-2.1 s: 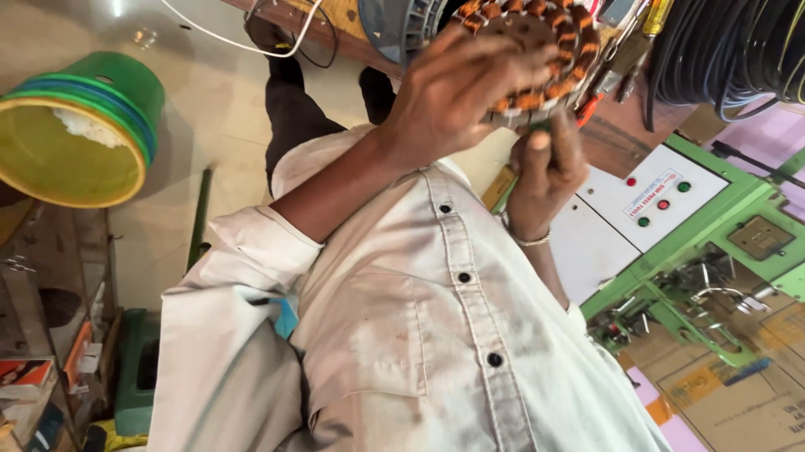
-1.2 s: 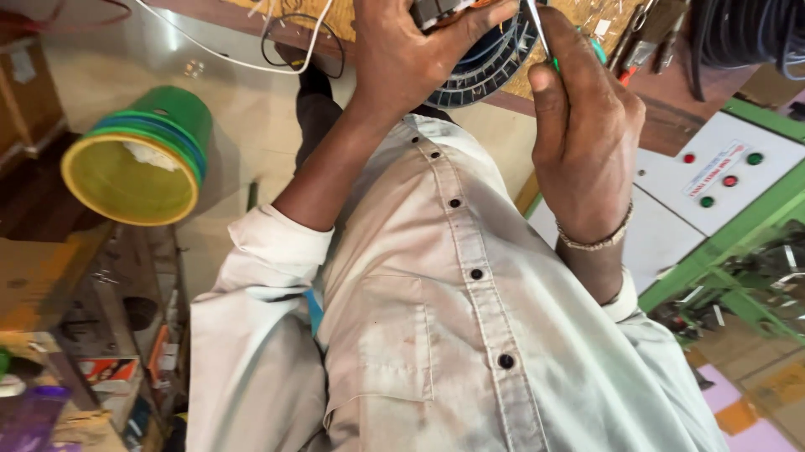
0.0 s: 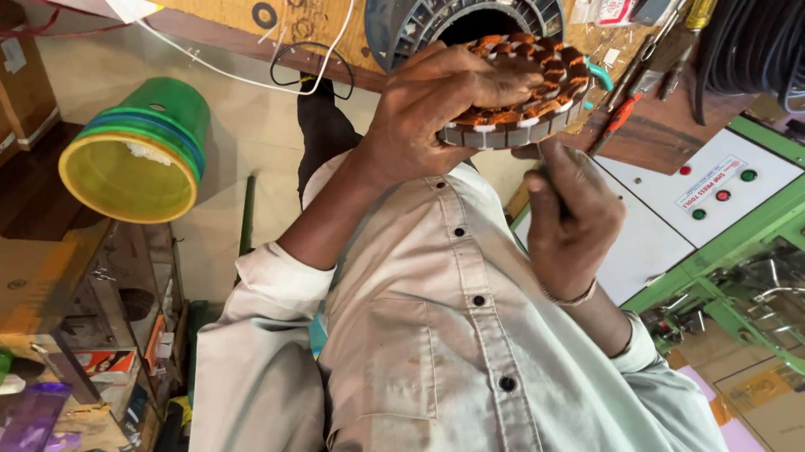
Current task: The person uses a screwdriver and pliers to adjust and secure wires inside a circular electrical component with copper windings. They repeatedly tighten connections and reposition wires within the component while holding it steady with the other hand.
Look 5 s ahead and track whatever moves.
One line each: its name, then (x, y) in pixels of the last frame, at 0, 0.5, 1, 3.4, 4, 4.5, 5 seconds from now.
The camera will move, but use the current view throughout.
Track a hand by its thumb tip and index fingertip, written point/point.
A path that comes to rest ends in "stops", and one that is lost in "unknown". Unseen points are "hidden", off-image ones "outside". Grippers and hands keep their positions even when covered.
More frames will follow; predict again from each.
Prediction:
circular stator with copper windings: (513, 88) (529, 96) (532, 93) hidden (456, 166) (455, 116) (461, 108)
green-handled screwdriver: hidden hidden (618, 166) (630, 103) hidden hidden (619, 154)
left hand: (512, 134)/(516, 93) (525, 138)/(537, 99) (526, 142)/(539, 128) unknown
right hand: (536, 173)/(548, 145) (543, 180)/(557, 141) (607, 173)/(624, 143) (586, 82)/(611, 82) unknown

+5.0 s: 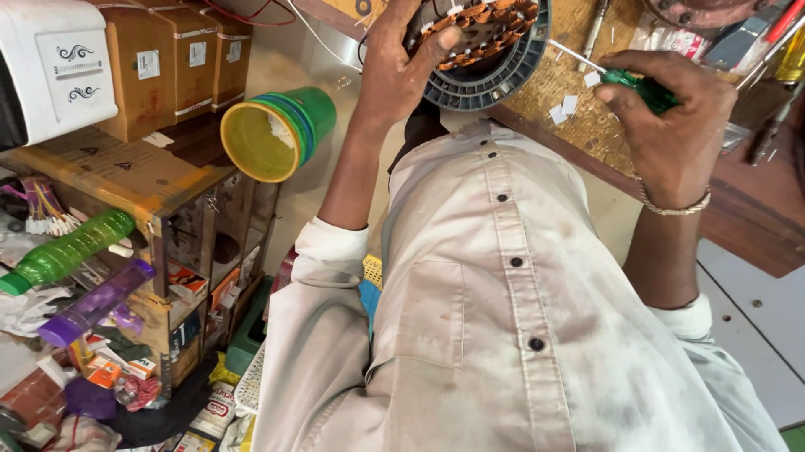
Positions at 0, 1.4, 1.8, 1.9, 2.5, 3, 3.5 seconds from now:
green-handled screwdriver: (619, 79) hidden hidden (604, 5) (595, 12) (690, 37) (586, 106)
left hand: (455, 33)/outside (480, 31)/(456, 2) (490, 19)/outside (489, 18)/outside (491, 24)/outside (477, 21)/(461, 2) outside
right hand: (589, 79)/(602, 57) (571, 39)/(588, 30) outside outside (546, 23)/outside (638, 41)/(665, 15) (578, 110)/(601, 83)

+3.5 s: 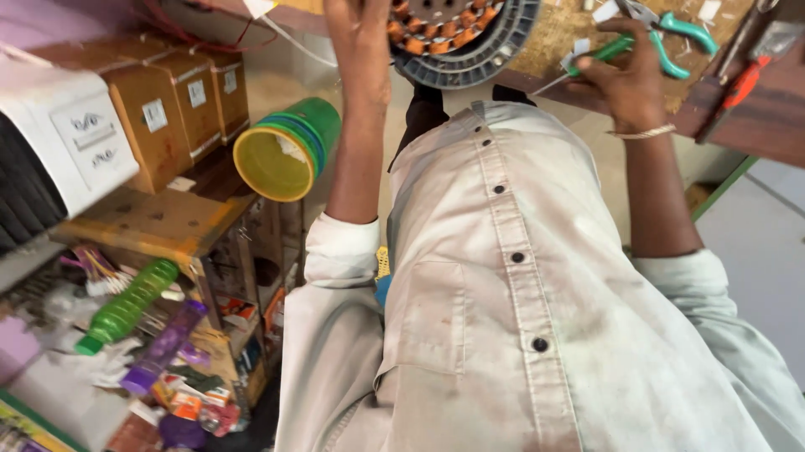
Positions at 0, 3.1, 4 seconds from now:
circular stator with copper windings: (440, 13) (459, 2) outside
green-handled screwdriver: (589, 62) hidden outside
left hand: outside outside (536, 112)/(533, 99)
right hand: (582, 66)/(604, 30) (680, 55)/(685, 49) (550, 101)/(562, 98)

